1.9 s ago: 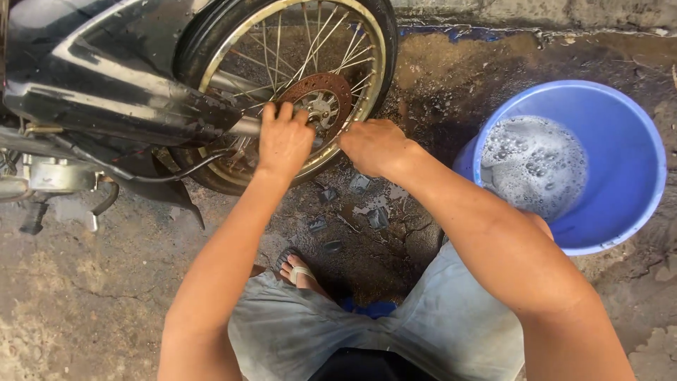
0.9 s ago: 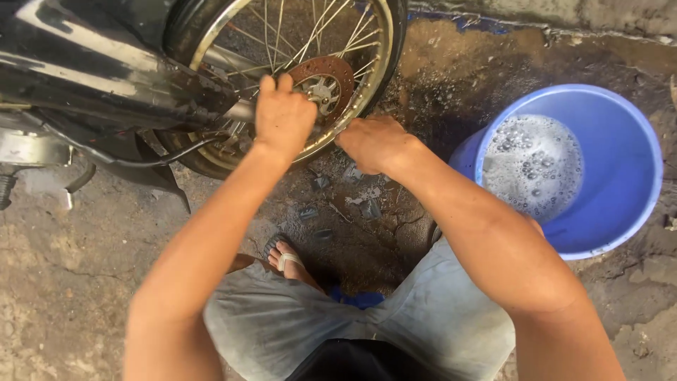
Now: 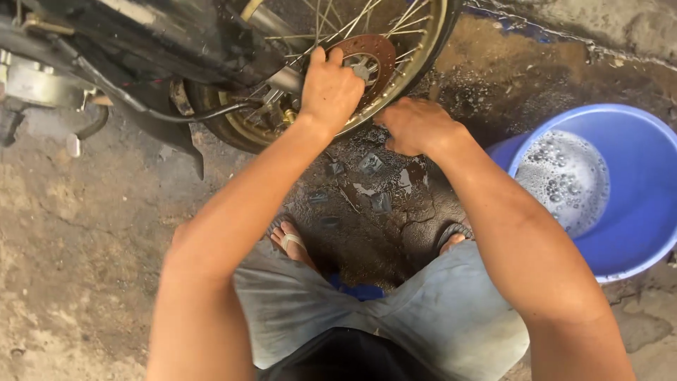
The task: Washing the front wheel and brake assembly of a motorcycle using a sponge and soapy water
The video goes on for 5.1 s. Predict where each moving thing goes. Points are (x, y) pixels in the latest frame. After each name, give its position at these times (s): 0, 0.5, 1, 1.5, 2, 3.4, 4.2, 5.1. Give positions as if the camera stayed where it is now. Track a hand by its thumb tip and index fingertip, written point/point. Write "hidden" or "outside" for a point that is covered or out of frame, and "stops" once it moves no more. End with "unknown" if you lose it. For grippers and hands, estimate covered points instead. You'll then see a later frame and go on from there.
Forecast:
left hand: (342, 96)/(333, 95) (333, 107)/(327, 101) (352, 101)/(342, 101) (336, 111)/(332, 102) (340, 97)/(330, 99) (342, 96)/(333, 97) (333, 104)/(325, 104) (337, 104)/(330, 102)
right hand: (398, 146)/(389, 129) (373, 147)/(372, 108) (383, 155)/(377, 106) (369, 154)/(375, 133) (373, 157)/(368, 106) (369, 155)/(368, 106) (369, 158)/(369, 99) (375, 159)/(374, 109)

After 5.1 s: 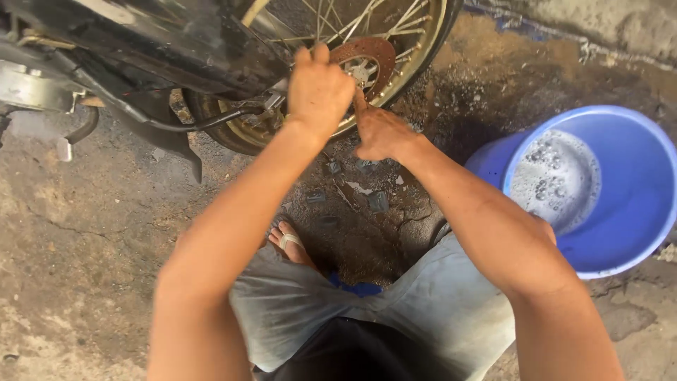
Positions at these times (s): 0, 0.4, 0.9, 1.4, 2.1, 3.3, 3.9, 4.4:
small dark grey scouring pad: hidden (362, 76) (578, 141) (542, 189) (302, 51) (308, 79) (312, 86) (308, 92)
left hand: (328, 95)/(321, 93) (351, 71)/(355, 54) (296, 119)/(332, 90) (313, 125)/(328, 94) (299, 126)/(316, 100) (279, 100)/(270, 81) (274, 94)/(274, 99) (275, 101)/(276, 112)
right hand: (366, 151)/(365, 101) (352, 100)/(344, 58) (575, 149)/(586, 152) (526, 169)/(521, 175) (298, 64)/(286, 45) (297, 80)/(307, 69) (294, 78)/(306, 82) (281, 80)/(297, 82)

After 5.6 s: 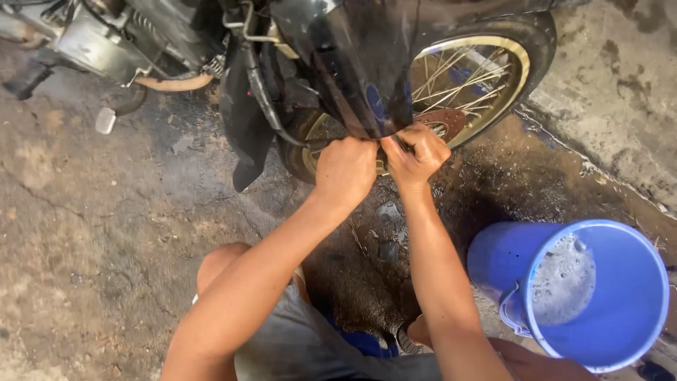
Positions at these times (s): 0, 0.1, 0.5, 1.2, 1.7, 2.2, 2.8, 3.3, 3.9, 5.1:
left hand: (366, 150)/(365, 156) (366, 148)/(365, 153) (366, 146)/(364, 151) (367, 148)/(365, 148) stops

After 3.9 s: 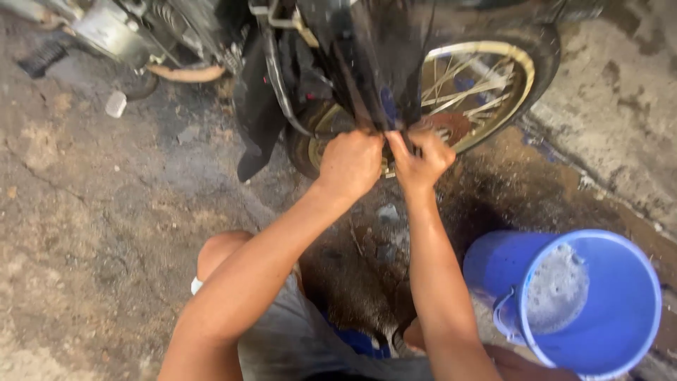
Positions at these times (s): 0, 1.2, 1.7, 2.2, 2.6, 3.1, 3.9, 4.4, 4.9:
small dark grey scouring pad: (413, 146) (414, 148) (407, 143) (425, 162) (400, 150) (412, 156) hidden hidden hidden
right hand: (389, 129)/(405, 141) (396, 131)/(408, 140) (389, 131)/(402, 138) (419, 149)/(427, 146) (399, 144)/(404, 135) (407, 148)/(411, 141) (403, 151)/(402, 133) (421, 161)/(415, 147) (420, 162)/(411, 149)

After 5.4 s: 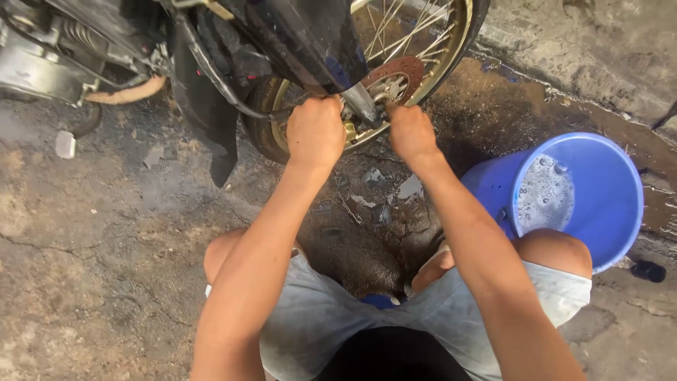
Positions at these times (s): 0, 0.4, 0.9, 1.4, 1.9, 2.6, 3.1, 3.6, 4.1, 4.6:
small dark grey scouring pad: hidden (419, 119) hidden hidden hidden hidden (412, 108) (405, 112) (387, 118) (388, 116)
right hand: (400, 125)/(386, 124) (425, 129)/(421, 125) (397, 130)/(384, 123) (397, 126)/(391, 125) (393, 125)/(388, 126) (395, 127)/(387, 125) (416, 106)/(408, 104) (398, 114)/(404, 109) (388, 119)/(382, 111) (388, 116)/(379, 109)

